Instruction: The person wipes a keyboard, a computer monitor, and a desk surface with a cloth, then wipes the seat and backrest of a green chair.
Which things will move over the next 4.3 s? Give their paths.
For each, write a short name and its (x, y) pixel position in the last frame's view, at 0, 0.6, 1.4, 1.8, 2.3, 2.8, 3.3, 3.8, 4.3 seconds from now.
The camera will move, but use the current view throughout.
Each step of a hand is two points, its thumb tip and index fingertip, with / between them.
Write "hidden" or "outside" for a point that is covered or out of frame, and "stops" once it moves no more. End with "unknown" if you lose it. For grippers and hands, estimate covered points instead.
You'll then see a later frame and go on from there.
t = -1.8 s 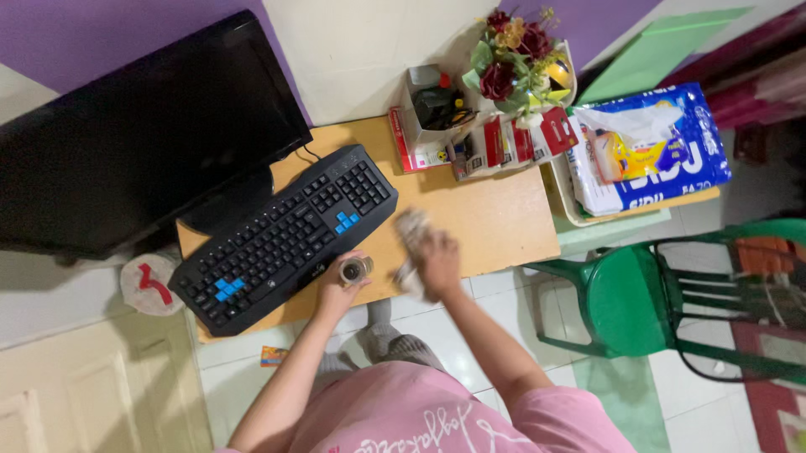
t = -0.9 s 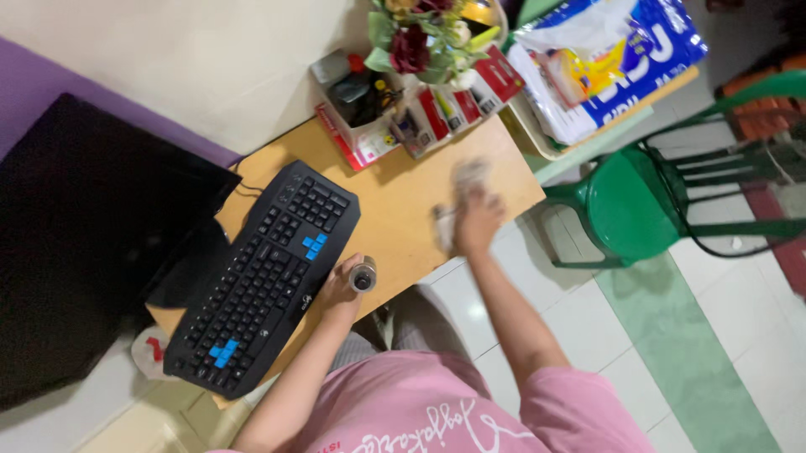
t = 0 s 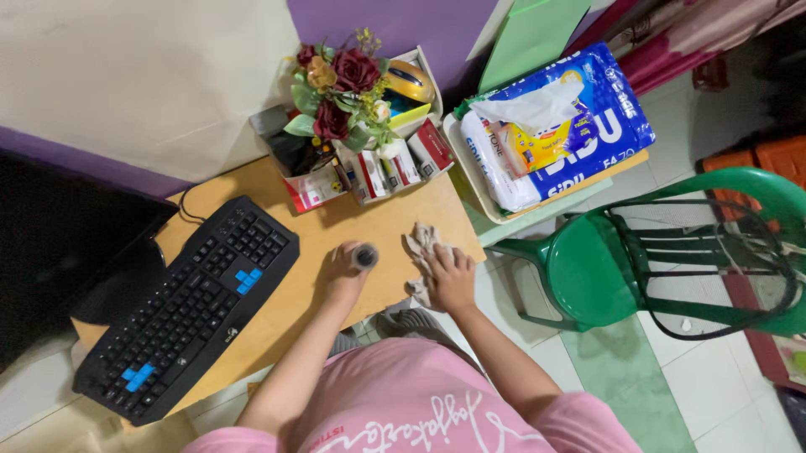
off-white cleaning cloth: (426, 260) (444, 247) (268, 252) (265, 275) (209, 339) (184, 263) (184, 260) (50, 362) (104, 296)
small spray bottle with black nozzle: (361, 257) (400, 207) (417, 188) stops
left hand: (366, 255)/(360, 243) (402, 237)/(384, 203) (194, 336)/(138, 294) (187, 345)/(136, 297) (170, 355)/(135, 298) (166, 367)/(108, 324) (70, 368)/(46, 360) (56, 380)/(51, 369) (77, 365)/(75, 353)
right hand: (430, 272)/(427, 249) (444, 258)/(448, 236) (256, 276)/(268, 249) (275, 276)/(275, 274) (220, 351)/(214, 331) (184, 281)/(174, 263) (171, 243)/(177, 228) (52, 376)/(45, 364) (103, 291)/(103, 284)

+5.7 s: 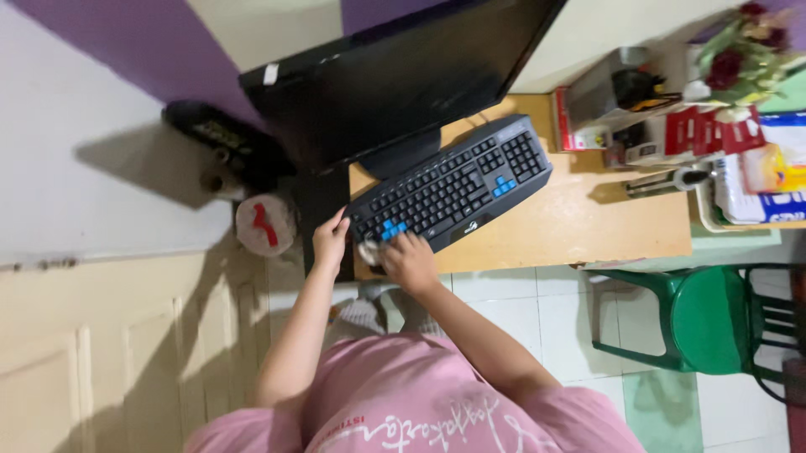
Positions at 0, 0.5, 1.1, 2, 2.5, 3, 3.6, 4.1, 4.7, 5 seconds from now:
off-white cleaning cloth: (373, 253) (451, 240) (533, 225) (538, 195) (533, 155) (549, 153) (567, 206) (524, 229) (538, 228) (513, 192)
left hand: (348, 220)/(344, 207) (358, 222)/(347, 208) (478, 232)/(476, 186) (503, 215)/(507, 164) (503, 214)/(507, 164) (511, 212)/(503, 164) (511, 208)/(504, 158) (509, 209)/(509, 161) (499, 214)/(508, 174) (503, 228)/(496, 199)
right hand: (385, 262)/(384, 255) (453, 254)/(458, 249) (537, 215)/(549, 207) (543, 188)/(539, 178) (528, 153)/(532, 129) (543, 155)/(545, 135) (575, 190)/(580, 189) (530, 225)/(531, 219) (533, 242)/(560, 217) (523, 210)/(532, 185)

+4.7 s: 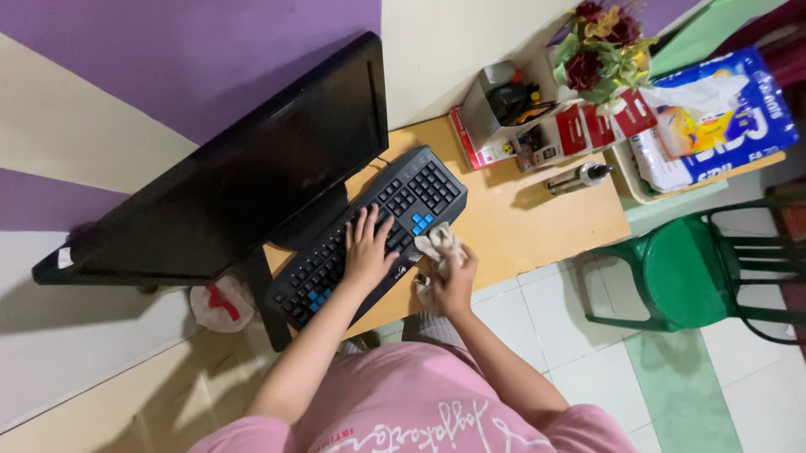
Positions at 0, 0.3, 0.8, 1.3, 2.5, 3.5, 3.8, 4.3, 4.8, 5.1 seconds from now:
off-white cleaning cloth: (436, 258) (393, 236) (368, 249) (364, 237) (367, 230) (375, 219) (379, 227) (375, 231) (382, 223) (387, 228)
left hand: (396, 255)/(389, 218) (393, 274)/(382, 246) (319, 254)/(317, 249) (313, 242)/(305, 235) (309, 259)/(321, 249) (356, 223)/(352, 217) (337, 222)/(329, 215) (340, 296)/(340, 274) (357, 227)/(326, 198) (361, 242)/(343, 232)
right hand: (436, 272)/(452, 243) (406, 252)/(409, 225) (416, 241)/(408, 213) (397, 205)/(393, 192) (420, 236)/(417, 207) (402, 222)/(407, 207) (429, 196)/(425, 187) (438, 252)/(428, 248) (422, 220)/(425, 203) (410, 245)/(428, 235)

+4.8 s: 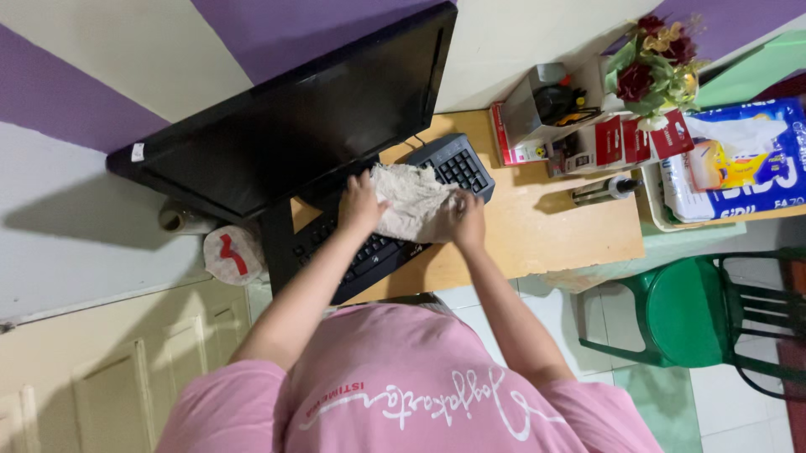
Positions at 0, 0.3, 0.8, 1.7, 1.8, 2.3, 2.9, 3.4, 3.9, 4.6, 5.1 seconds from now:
off-white cleaning cloth: (413, 203) (415, 208) (407, 204) (138, 137) (189, 116) (409, 27) (215, 128) (256, 162) (259, 182) (255, 192) (249, 178)
left hand: (389, 201)/(365, 167) (389, 217)/(373, 203) (367, 209)/(384, 206) (159, 162)/(166, 144) (170, 160)/(166, 145) (153, 165)/(149, 146) (125, 173)/(166, 136) (140, 162)/(158, 125) (145, 161)/(169, 133) (166, 171)/(183, 139) (232, 189)/(244, 180)
right hand: (451, 207)/(458, 191) (434, 230)/(452, 224) (413, 203)/(421, 187) (131, 162)/(151, 124) (181, 135)/(206, 103) (405, 34)/(426, 13) (214, 156)/(198, 138) (251, 184)/(252, 184) (251, 209)/(248, 206) (255, 214)/(234, 212) (253, 203)/(231, 189)

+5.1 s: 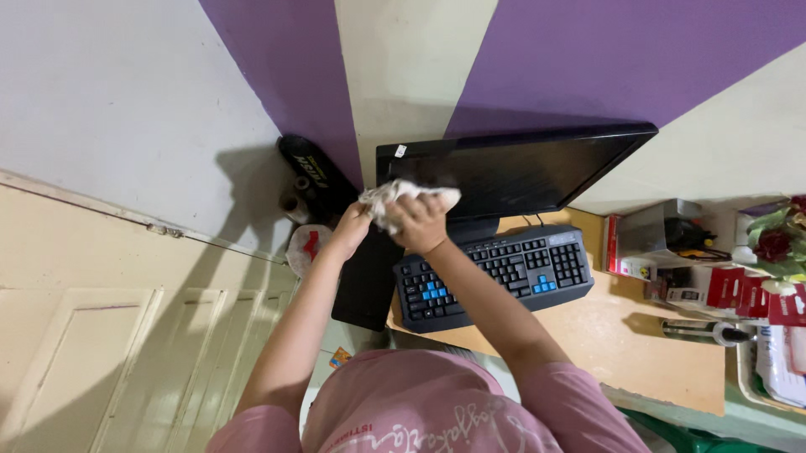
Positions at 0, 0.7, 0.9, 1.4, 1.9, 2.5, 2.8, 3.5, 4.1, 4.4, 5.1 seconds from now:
off-white cleaning cloth: (403, 200) (444, 176) (444, 189) (487, 162) (602, 164) (611, 162) (560, 202) (570, 207) (523, 217) (527, 214) (485, 227)
left hand: (382, 202)/(385, 197) (375, 197)/(380, 189) (376, 196)/(374, 172) (457, 161)/(465, 143) (474, 163)/(480, 132) (482, 173)/(470, 140) (479, 174)/(471, 141) (481, 180)/(474, 145) (464, 196)/(475, 177) (393, 229)/(369, 213) (381, 224)/(371, 218)
right hand: (393, 220)/(388, 203) (436, 193)/(438, 179) (433, 200)/(432, 189) (466, 178)/(495, 166) (587, 162)/(607, 168) (592, 170)/(626, 169) (558, 198)/(585, 201) (570, 199)/(595, 194) (509, 216)/(544, 216) (518, 212)/(546, 211) (478, 231)/(500, 221)

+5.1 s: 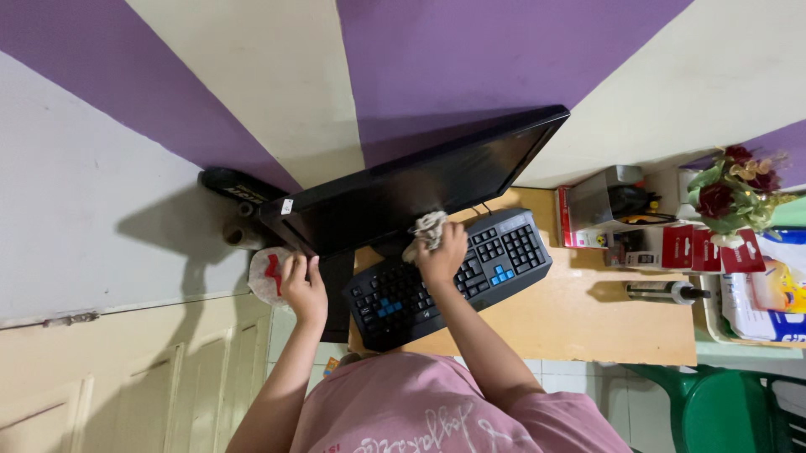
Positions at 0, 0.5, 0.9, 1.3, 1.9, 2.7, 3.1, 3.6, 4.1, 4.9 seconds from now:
off-white cleaning cloth: (427, 233) (435, 232) (433, 207) (398, 237) (362, 246) (396, 248) (442, 226) (471, 231) (448, 240) (472, 150)
left hand: (314, 257)/(303, 253) (313, 258)/(302, 253) (306, 259)/(295, 246) (303, 259)/(294, 248) (293, 265)/(301, 231) (351, 300)/(342, 277) (342, 281)/(329, 256) (376, 283)/(367, 270) (366, 287)/(360, 274) (425, 177)/(417, 143)
right hand: (421, 238)/(440, 224) (433, 234)/(450, 220) (406, 219)/(442, 208) (395, 249)/(393, 235) (348, 262)/(348, 253) (392, 259)/(390, 244) (430, 240)/(429, 225) (469, 251)/(462, 232) (443, 262)/(446, 241) (452, 172)/(457, 163)

